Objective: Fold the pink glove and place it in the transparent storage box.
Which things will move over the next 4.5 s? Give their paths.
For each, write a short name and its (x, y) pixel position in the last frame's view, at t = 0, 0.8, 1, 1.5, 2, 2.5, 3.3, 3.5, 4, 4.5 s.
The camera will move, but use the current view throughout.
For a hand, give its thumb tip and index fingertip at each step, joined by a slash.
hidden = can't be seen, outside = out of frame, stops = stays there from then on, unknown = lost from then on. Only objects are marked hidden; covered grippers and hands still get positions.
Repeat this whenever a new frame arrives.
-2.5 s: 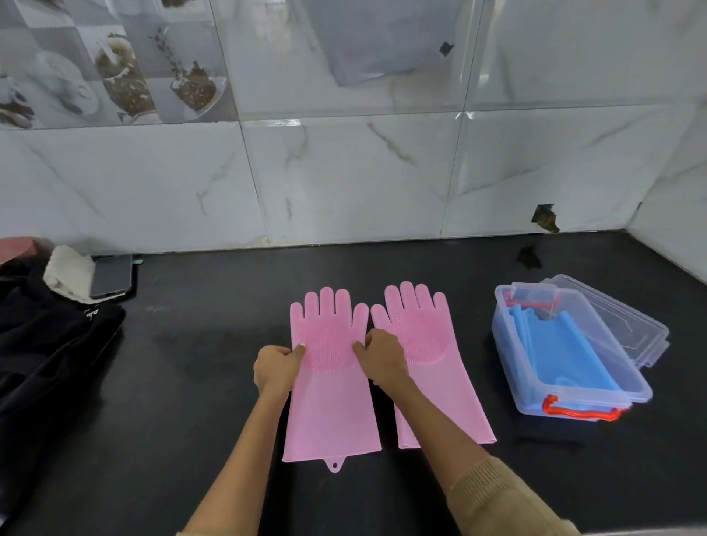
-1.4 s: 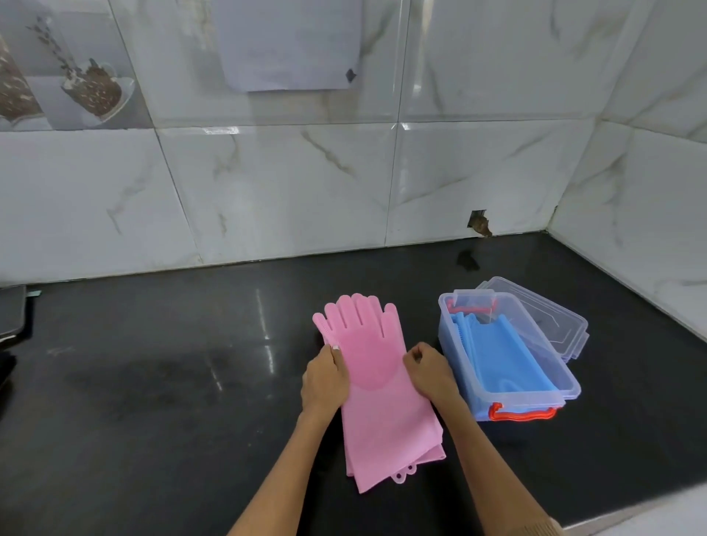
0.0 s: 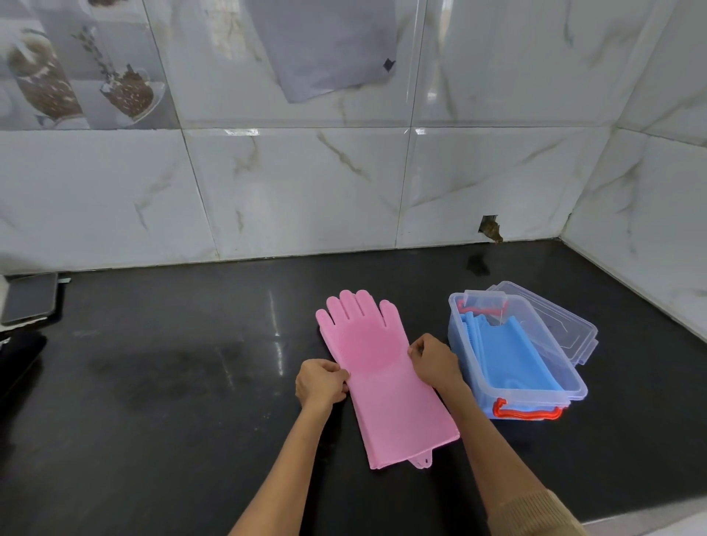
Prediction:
pink rubber glove: (382, 379) (345, 409) (346, 408) (348, 409) (346, 414) (343, 406) (334, 349) stops
left hand: (346, 374)/(343, 370) (303, 392)/(294, 408) (304, 391)/(295, 411) (300, 407)/(315, 395) (351, 327)/(339, 337) (357, 322)/(344, 327) (296, 377)/(290, 393) (295, 366)/(292, 382) (316, 354)/(291, 372) (314, 340)/(304, 347)
right hand: (412, 347)/(416, 348) (387, 383)/(388, 390) (385, 382)/(386, 384) (382, 396)/(377, 391) (387, 404)/(366, 400) (392, 417)/(366, 410) (366, 347)/(372, 363) (370, 351)/(372, 360) (369, 355)/(370, 353) (356, 323)/(359, 351)

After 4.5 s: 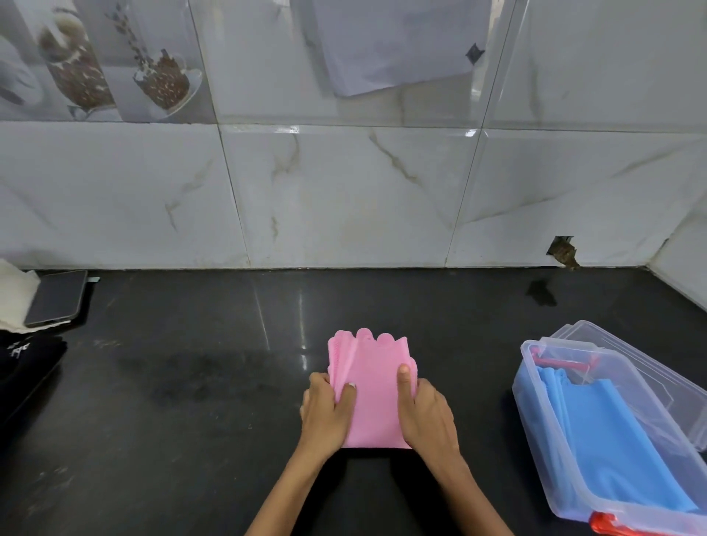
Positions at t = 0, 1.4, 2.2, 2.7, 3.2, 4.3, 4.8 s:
pink rubber glove: (373, 390) (574, 415) (344, 454) (375, 429) (356, 422) (361, 498) (347, 429)
transparent storage box with red buckles: (610, 439) (561, 493) outside outside (357, 503) stops
left hand: (350, 381)/(337, 388) (549, 389)/(539, 378) (291, 442)/(299, 430) (337, 412)/(329, 387) (336, 419)/(319, 363) (368, 433)/(359, 370) (558, 403)/(560, 344)
right hand: (402, 367)/(402, 399) (662, 411)/(626, 409) (401, 441)/(395, 437) (429, 421)/(420, 422) (378, 435)/(414, 366) (353, 421)/(353, 364) (574, 403)/(588, 352)

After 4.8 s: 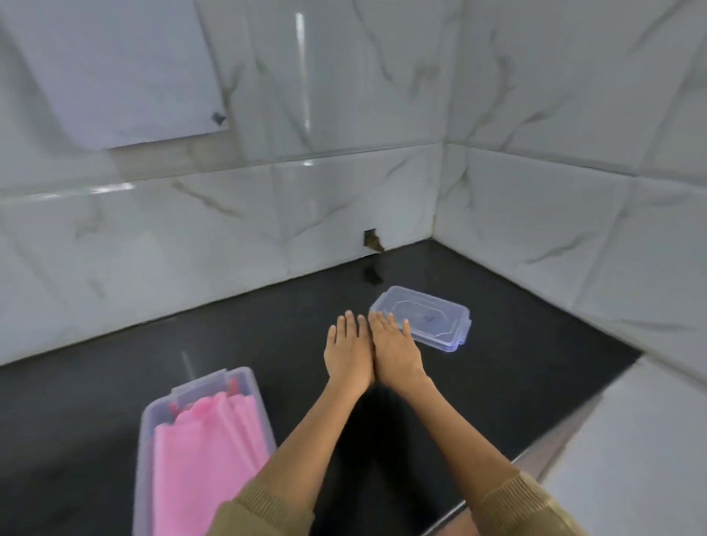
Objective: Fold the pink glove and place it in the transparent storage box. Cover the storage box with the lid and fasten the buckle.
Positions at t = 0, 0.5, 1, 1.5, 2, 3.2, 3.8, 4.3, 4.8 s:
transparent storage box with red buckles: (204, 459) (204, 459) (204, 459) (204, 459) (204, 459) (191, 471) (187, 461) stops
transparent plastic lid: (422, 317) (427, 315) (402, 328) (267, 361) (215, 454) (191, 429) (212, 418) (208, 420) (204, 416)
left hand: (365, 347)/(356, 305) (388, 308)/(366, 298) (360, 321)/(353, 313) (191, 328)/(197, 312) (165, 390)/(181, 376) (110, 442)/(91, 427) (169, 392)/(163, 375) (95, 423)/(88, 408) (144, 432)/(135, 395)
right hand: (372, 342)/(373, 304) (458, 316)/(475, 305) (437, 348)/(450, 320) (303, 402)/(309, 352) outside/(225, 473) (232, 389)/(239, 353) (186, 391)/(185, 364) (242, 356)/(247, 329) (270, 385)/(278, 386)

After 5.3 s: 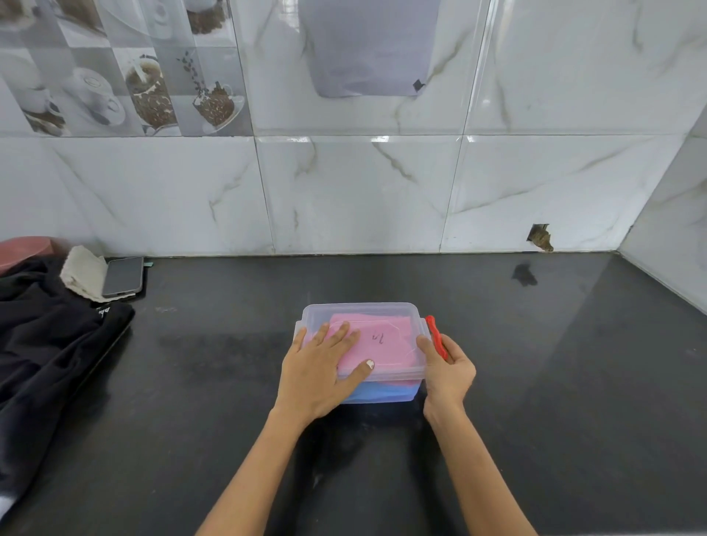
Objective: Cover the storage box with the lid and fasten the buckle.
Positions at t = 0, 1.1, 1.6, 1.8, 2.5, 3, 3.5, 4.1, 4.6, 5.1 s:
pink rubber glove: (370, 341) (370, 341) (370, 341) (370, 341) (370, 341) (362, 346) (363, 346) (445, 347) (532, 358) (553, 363)
transparent storage box with red buckles: (366, 362) (366, 362) (366, 362) (366, 362) (366, 362) (364, 363) (366, 362) (439, 366) (518, 376) (543, 378)
transparent plastic lid: (363, 340) (361, 340) (360, 341) (359, 341) (360, 341) (365, 341) (366, 339) (444, 344) (529, 357) (556, 363)
left hand: (366, 358)/(355, 326) (360, 356)/(356, 328) (318, 351)/(318, 360) (321, 354)/(313, 362) (304, 348)/(286, 335) (309, 319)/(306, 312) (310, 324)/(302, 315) (388, 314)/(378, 303) (485, 307)/(481, 314) (531, 302)/(518, 306)
right hand: (418, 337)/(434, 334) (362, 335)/(367, 311) (363, 342)/(366, 315) (362, 341)/(367, 315) (362, 340)/(366, 314) (405, 315)/(401, 301) (402, 326)/(408, 298) (490, 341)/(499, 314) (600, 380)/(614, 356) (627, 406)/(670, 388)

